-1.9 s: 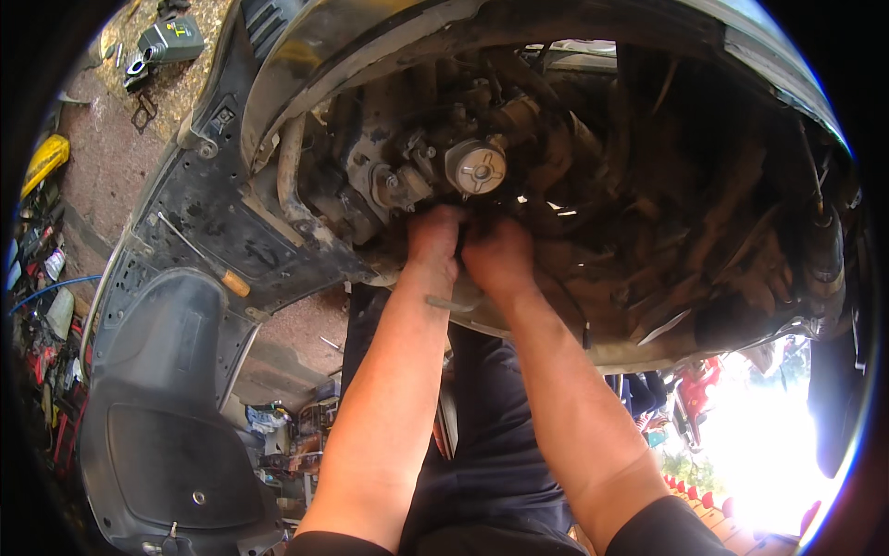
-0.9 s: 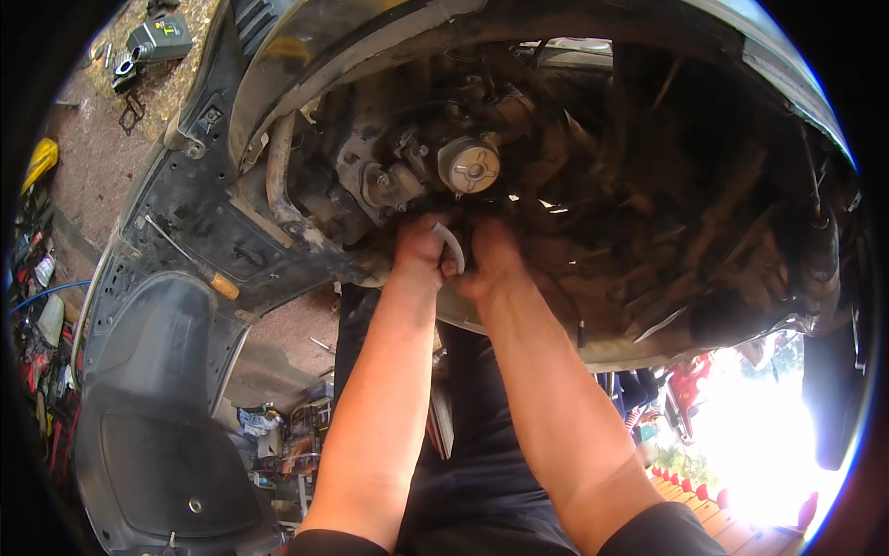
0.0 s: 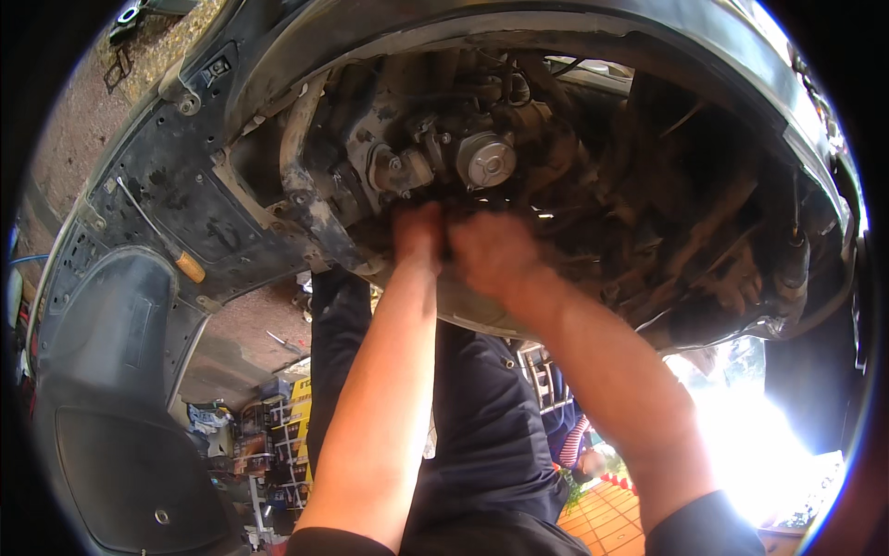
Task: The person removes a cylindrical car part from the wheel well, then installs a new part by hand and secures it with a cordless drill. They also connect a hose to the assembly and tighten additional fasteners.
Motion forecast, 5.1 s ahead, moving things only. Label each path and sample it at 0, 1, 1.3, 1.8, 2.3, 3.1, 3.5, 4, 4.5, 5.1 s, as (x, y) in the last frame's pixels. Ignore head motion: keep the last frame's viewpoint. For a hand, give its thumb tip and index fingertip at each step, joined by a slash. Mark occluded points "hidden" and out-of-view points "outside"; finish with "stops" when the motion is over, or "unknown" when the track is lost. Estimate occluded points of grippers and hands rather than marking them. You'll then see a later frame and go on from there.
grey rubber hose: hidden (433, 193) (418, 208) (395, 271) (368, 241) (378, 171) (368, 163) (381, 164) (358, 156) (393, 149)
left hand: (434, 206)/(439, 204) (431, 202)/(432, 192) (417, 185)/(427, 184) (377, 170)/(378, 158) (427, 265)/(425, 261) (428, 176)/(418, 174) (426, 178)/(416, 170) (435, 169)/(426, 162) (436, 170)/(432, 171) (429, 166)/(426, 171)
right hand: (454, 253)/(459, 244) (467, 232)/(461, 229) (448, 240)/(438, 234) (423, 298)/(424, 320) (440, 287)/(435, 292) (477, 250)/(468, 252) (466, 254)/(456, 255) (454, 251)/(446, 258) (457, 240)/(447, 244) (468, 194)/(460, 190)

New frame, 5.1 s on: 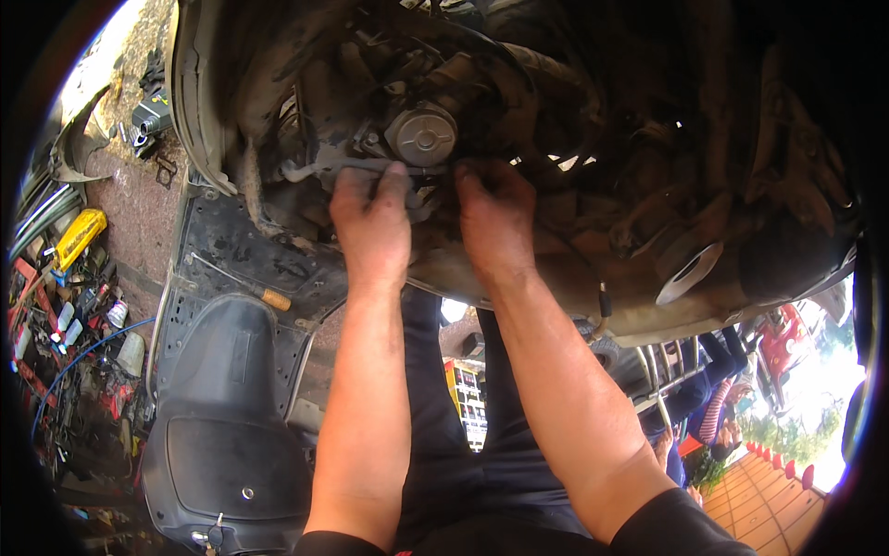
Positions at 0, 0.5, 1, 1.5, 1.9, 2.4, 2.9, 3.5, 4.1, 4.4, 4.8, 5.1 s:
grey rubber hose: (358, 164) (373, 169) (401, 167) (399, 167) (399, 167) (404, 167) (406, 161) hidden hidden hidden (374, 142) (363, 150)
small metal hose clip: hidden hidden hidden hidden hidden hidden hidden hidden (327, 295) (324, 286) (348, 162) (343, 150)
left hand: (395, 164)/(399, 170) (434, 163)/(425, 156) (444, 170)/(433, 172) (440, 170)/(431, 173) (444, 172)/(425, 169) (448, 171)/(424, 175) (392, 203)/(383, 201) (335, 282)/(329, 286) (326, 285)/(324, 288) (321, 294)/(311, 301) (340, 169)/(339, 161) (333, 163)/(330, 160)
right hand: (458, 172)/(454, 170) (472, 182)/(476, 183) (464, 190)/(474, 187) (461, 192)/(469, 181) (463, 190)/(468, 180) (459, 192)/(468, 181) (464, 178)/(473, 156) (492, 176)/(504, 172) (383, 133)/(378, 108) (380, 129)/(379, 113) (376, 153)/(377, 144) (369, 161)/(370, 151)

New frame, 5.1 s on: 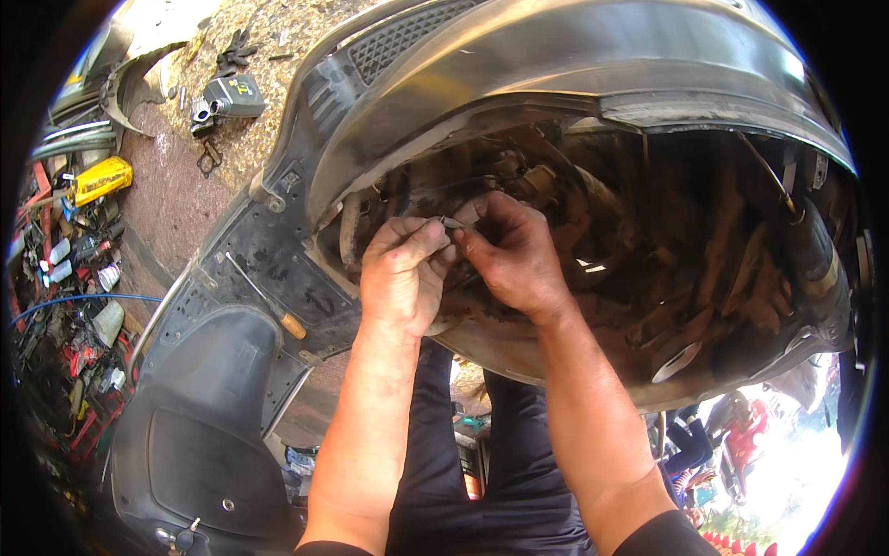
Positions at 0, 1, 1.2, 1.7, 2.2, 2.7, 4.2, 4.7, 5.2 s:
grey rubber hose: (454, 224) (463, 219) (463, 218) hidden hidden hidden (521, 208) (532, 213) (533, 213)
left hand: (431, 228)/(427, 224) (448, 221)/(431, 219) (449, 218)/(436, 213) (476, 203)/(459, 190) (478, 203)/(466, 184) (481, 204)/(480, 196) (513, 244)/(501, 238) stops
right hand: (457, 235)/(460, 227) (460, 230)/(465, 223) (460, 228)/(467, 224) (529, 216)/(526, 209) (517, 198)/(509, 184) (512, 191)/(509, 178) (530, 181)/(532, 178) (546, 180)/(545, 174) (546, 178)/(543, 174)

